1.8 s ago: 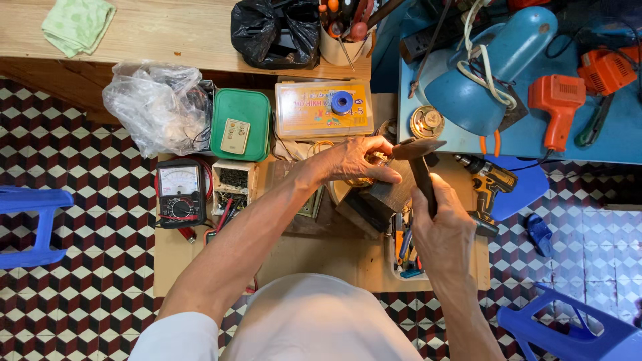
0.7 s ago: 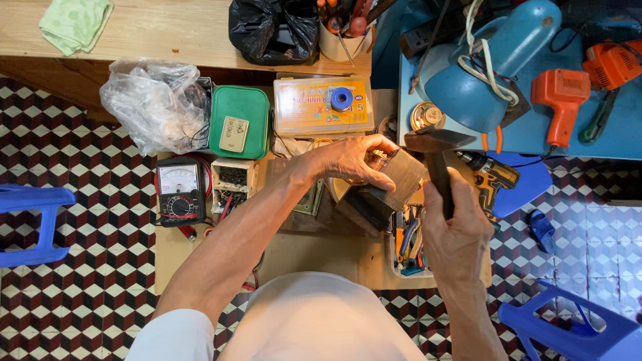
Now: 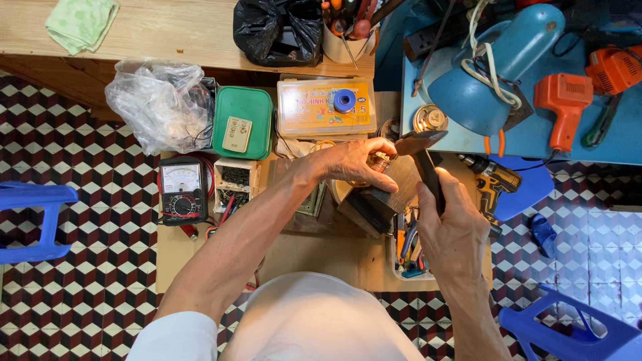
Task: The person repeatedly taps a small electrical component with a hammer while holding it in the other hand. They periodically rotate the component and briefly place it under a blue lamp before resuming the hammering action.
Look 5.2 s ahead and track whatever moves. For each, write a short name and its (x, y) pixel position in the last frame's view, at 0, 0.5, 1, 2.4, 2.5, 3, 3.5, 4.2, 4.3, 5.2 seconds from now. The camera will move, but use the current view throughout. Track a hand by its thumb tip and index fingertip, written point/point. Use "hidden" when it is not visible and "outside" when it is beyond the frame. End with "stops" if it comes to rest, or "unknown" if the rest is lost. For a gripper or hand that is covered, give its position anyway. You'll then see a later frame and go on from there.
hammer with wooden handle: (429, 176) (422, 175) (467, 187) (446, 145) (440, 149) (415, 166) (422, 165) (433, 162) (439, 161) (504, 186)
left hand: (392, 193)/(394, 154) (389, 194)/(391, 155) (387, 193)/(388, 156) (386, 189)/(343, 136) (386, 190)/(343, 136) (381, 188)/(335, 138) (384, 192)/(338, 143) (385, 193)/(342, 142) (386, 194)/(343, 143) (388, 186)/(355, 132)
right hand: (422, 186)/(433, 173) (418, 184)/(427, 171) (446, 211)/(451, 198) (417, 163)/(417, 170) (417, 157)/(417, 169) (399, 175)/(398, 183) (408, 169)/(400, 176) (411, 174)/(411, 184) (415, 169)/(413, 182) (455, 193)/(450, 212)

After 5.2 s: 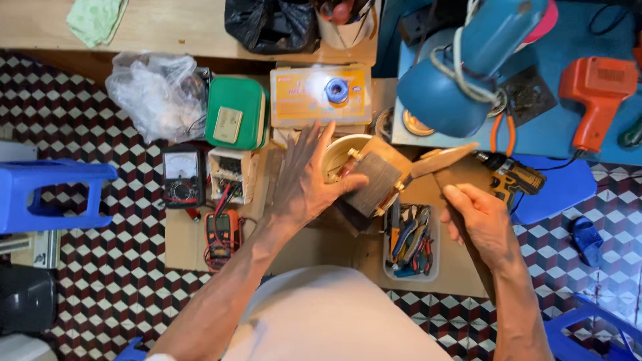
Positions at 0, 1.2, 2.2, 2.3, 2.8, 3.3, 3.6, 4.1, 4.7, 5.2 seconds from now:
hammer with wooden handle: (454, 199) (446, 274) stops
transformer with laminated iron core: (374, 180) (388, 175) (388, 175) (388, 175) (391, 186) (403, 180) (404, 180) (404, 178) (400, 178) (405, 175)
thin metal strip: hidden hidden (353, 237) (351, 242) (412, 169) (411, 157) (403, 154) (408, 150) (399, 145) (400, 141)
left hand: (361, 180)/(327, 120) (356, 190)/(351, 177) (333, 243)/(334, 231) (330, 248)/(332, 233) (369, 185)/(368, 136) (390, 172)/(397, 143) (390, 169)/(397, 142) (390, 168)/(400, 142) (387, 170)/(408, 140) (385, 164)/(407, 141)
right hand: (451, 190)/(445, 211) (399, 217)/(402, 217) (362, 253)/(377, 232) (354, 251)/(367, 232) (416, 173)/(428, 163) (408, 162)/(425, 154) (406, 160)/(421, 151) (399, 163)/(417, 149) (388, 151)/(403, 142) (401, 138)/(401, 126)

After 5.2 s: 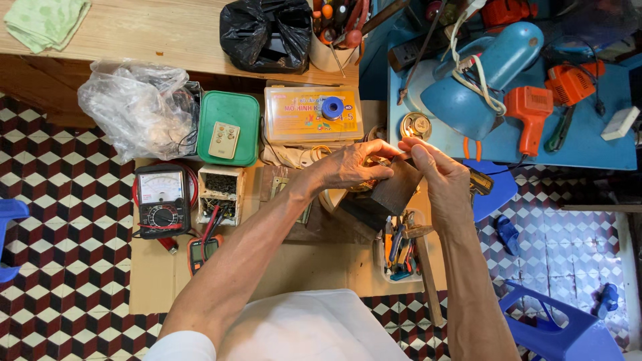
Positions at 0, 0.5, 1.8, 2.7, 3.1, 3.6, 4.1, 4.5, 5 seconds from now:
hammer with wooden handle: (423, 261) (423, 261) hidden (424, 253) (434, 257) (494, 209) (495, 199) (494, 200) (480, 199)
left hand: (389, 174)/(401, 155) (392, 173)/(400, 155) (393, 175)/(401, 155) (395, 190)/(401, 156) (398, 194)/(399, 147) stops
right hand: (415, 148)/(405, 141) (416, 150)/(404, 144) (410, 151)/(421, 136) (412, 253)/(428, 246) (425, 256)/(429, 255) (481, 217)/(468, 198) (461, 193)/(483, 179) (460, 195)/(475, 166) (449, 196)/(462, 170)

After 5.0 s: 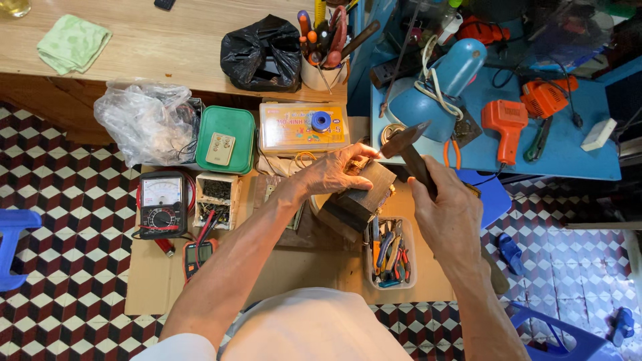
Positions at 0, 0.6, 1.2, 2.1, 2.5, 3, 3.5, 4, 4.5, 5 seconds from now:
hammer with wooden handle: (420, 170) (418, 171) (403, 171) (414, 165) (406, 169) (399, 175) (400, 174) (408, 168) (400, 171) (397, 171)
right hand: (412, 182)/(421, 158) (409, 180)/(420, 160) (399, 179)/(408, 158) (405, 174)/(414, 156) (400, 176)/(411, 157) (393, 180)/(400, 164) (394, 182)/(401, 166) (400, 179)/(409, 160) (396, 181)/(404, 162) (392, 180)/(398, 164)

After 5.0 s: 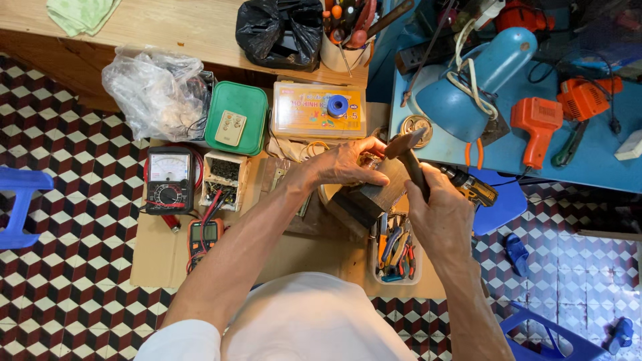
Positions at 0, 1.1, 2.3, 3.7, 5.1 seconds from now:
hammer with wooden handle: (415, 174) (452, 214) (419, 264) stops
thin metal strip: hidden hidden (390, 214) (426, 162) (393, 151)
left hand: (385, 183)/(389, 154) (376, 162)/(372, 143) (342, 202)/(340, 203) (338, 189)/(336, 182) (381, 173)/(367, 149)
right hand: (408, 182)/(417, 166) (442, 219)/(451, 208) (379, 223)/(375, 220) (438, 177)/(447, 168) (404, 162)/(413, 151)

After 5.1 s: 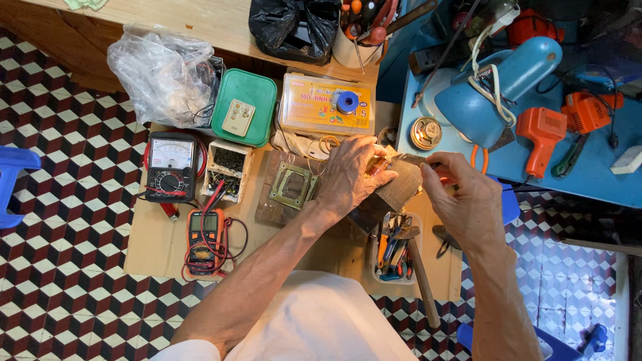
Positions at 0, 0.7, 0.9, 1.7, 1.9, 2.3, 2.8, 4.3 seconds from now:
hammer with wooden handle: (417, 267) (417, 267) (417, 267) (417, 267) (417, 267) (418, 265) (448, 266) (464, 193)
thin metal strip: (412, 158) (404, 154) (400, 153) (405, 153) (413, 158) (415, 157) (413, 159) (401, 163)
left hand: (395, 178)/(382, 152) (392, 176)/(391, 152) (392, 176)/(393, 153) (401, 172)/(405, 148) (406, 167)/(417, 155) (406, 169)/(408, 159) (405, 176)/(409, 158) (400, 188)/(404, 159)
right hand: (423, 170)/(433, 160) (413, 165)/(421, 156) (407, 159)/(414, 151) (411, 158)/(422, 138) (452, 196)/(462, 178) (411, 269)/(425, 261) (437, 274)/(435, 278) (457, 213)/(468, 191)

